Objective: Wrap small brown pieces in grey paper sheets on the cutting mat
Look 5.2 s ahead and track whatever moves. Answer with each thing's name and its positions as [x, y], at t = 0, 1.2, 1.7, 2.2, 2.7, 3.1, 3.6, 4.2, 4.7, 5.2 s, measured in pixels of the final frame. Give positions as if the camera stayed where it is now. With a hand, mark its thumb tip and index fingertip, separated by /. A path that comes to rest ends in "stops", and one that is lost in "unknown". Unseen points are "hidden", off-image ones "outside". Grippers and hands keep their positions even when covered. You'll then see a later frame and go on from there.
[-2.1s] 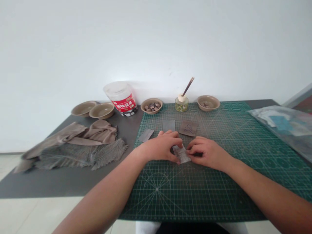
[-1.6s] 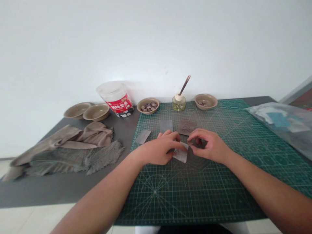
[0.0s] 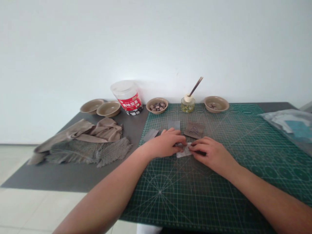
left hand: [182, 150]/[185, 148] [181, 151]/[183, 149] [181, 150]/[182, 149] [181, 150]/[182, 148] [181, 150]/[183, 148] [181, 150]/[183, 149] [180, 147]/[179, 149] [176, 146]/[179, 149] [177, 146]/[180, 148] [180, 144]/[180, 145]
right hand: [192, 153]/[189, 153] [190, 153]/[190, 154] [189, 155]/[188, 156] [192, 154]/[191, 155] [194, 154]/[193, 156] [193, 151]/[191, 152] [189, 155]/[188, 157] [184, 155]/[183, 157] [187, 152]/[187, 154] [188, 146]/[187, 145]

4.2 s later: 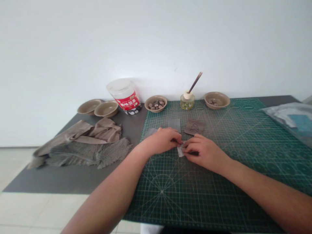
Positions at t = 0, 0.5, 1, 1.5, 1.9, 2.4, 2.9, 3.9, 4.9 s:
small grey sandpaper sheet: [182, 150] [182, 150] [184, 149] [186, 147] [188, 149] [192, 149] [202, 135] [198, 134] [197, 135]
small brown piece: hidden hidden [181, 139] [182, 132] [184, 130] [184, 129] [186, 131] [189, 135] [189, 137]
left hand: [177, 144]/[180, 148] [178, 145]/[181, 147] [180, 142]/[181, 143] [185, 133]/[181, 132] [186, 131]/[183, 129] [186, 132]/[186, 128] [189, 134]/[186, 132] [192, 140]/[187, 137] [193, 143]/[185, 135]
right hand: [185, 153]/[184, 156] [188, 151]/[189, 153] [189, 144]/[188, 143] [185, 151]/[184, 134] [185, 158]/[181, 143] [190, 152]/[189, 151] [196, 135]/[199, 137] [196, 138]/[190, 135] [194, 140]/[191, 138]

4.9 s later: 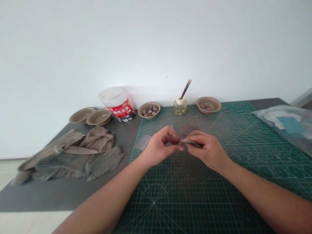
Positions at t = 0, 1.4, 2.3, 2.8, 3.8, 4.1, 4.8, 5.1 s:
small grey sandpaper sheet: [189, 142] [188, 145] [188, 143] [191, 136] [192, 136] [183, 140] [192, 135] [192, 135]
small brown piece: [180, 144] [180, 147] [180, 146] [180, 137] [178, 137] [177, 137] [177, 134] [178, 134]
left hand: [184, 150]/[176, 142] [183, 153]/[180, 142] [183, 152]/[180, 136] [182, 142]/[181, 139] [179, 140]/[177, 139] [178, 140]/[175, 141] [177, 138]/[177, 133] [181, 138]/[178, 132]
right hand: [186, 147]/[182, 145] [185, 150]/[181, 149] [185, 149]/[180, 147] [189, 140]/[185, 137] [189, 139]/[182, 131] [185, 146]/[176, 135] [189, 136]/[184, 129] [189, 138]/[183, 130]

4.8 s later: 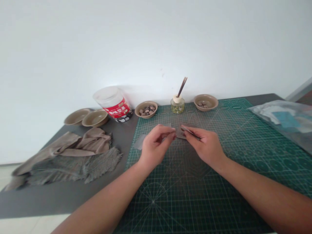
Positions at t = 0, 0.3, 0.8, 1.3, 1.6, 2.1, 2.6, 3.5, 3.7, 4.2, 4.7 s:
small grey sandpaper sheet: [189, 133] [189, 133] [178, 141] [178, 139] [183, 134] [178, 141] [179, 139] [181, 139] [183, 138] [187, 131] [187, 137]
left hand: [174, 136]/[174, 131] [178, 136]/[175, 131] [177, 141]/[174, 142] [177, 140]/[174, 141] [178, 138]/[173, 139] [178, 140]/[171, 143] [178, 141]/[173, 144] [177, 140]/[173, 142] [177, 140]/[173, 141] [176, 139]/[172, 138] [178, 141]/[177, 140]
right hand: [186, 134]/[181, 127] [186, 136]/[180, 128] [182, 146]/[174, 136] [182, 144]/[174, 135] [186, 139]/[177, 130] [183, 146]/[173, 135] [183, 143]/[174, 134] [183, 142]/[176, 134] [184, 143]/[176, 134] [185, 136]/[183, 135] [183, 142]/[188, 142]

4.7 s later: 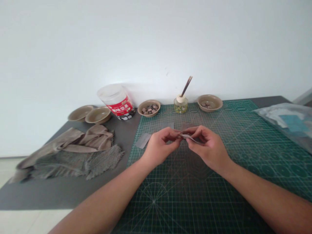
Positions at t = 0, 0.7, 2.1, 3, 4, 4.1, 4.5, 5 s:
small grey sandpaper sheet: [191, 138] [190, 137] [189, 141] [189, 141] [190, 139] [187, 138] [183, 137] [184, 137]
left hand: [181, 141]/[180, 140] [184, 144]/[179, 142] [185, 149]/[175, 139] [183, 149]/[176, 138] stops
right hand: [187, 142]/[192, 142] [187, 142]/[183, 140] [186, 145]/[181, 142] [186, 146]/[180, 143] [187, 146]/[188, 140] [187, 147]/[187, 137] [186, 149]/[184, 143] [185, 146]/[187, 145]

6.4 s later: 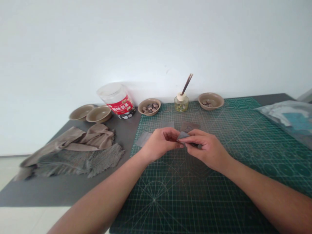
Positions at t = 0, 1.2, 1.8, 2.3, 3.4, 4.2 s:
small grey sandpaper sheet: [184, 136] [186, 135] [183, 133] [179, 132] [184, 133] [178, 133]
left hand: [185, 148]/[182, 140] [182, 137]/[178, 136] [179, 135]/[177, 135] [180, 134]/[177, 135] [178, 134]/[174, 135] [178, 137]/[175, 137]
right hand: [187, 145]/[179, 141] [189, 139]/[181, 132] [187, 141]/[176, 130] [188, 141]/[176, 129] [188, 140]/[177, 128] [189, 144]/[176, 131]

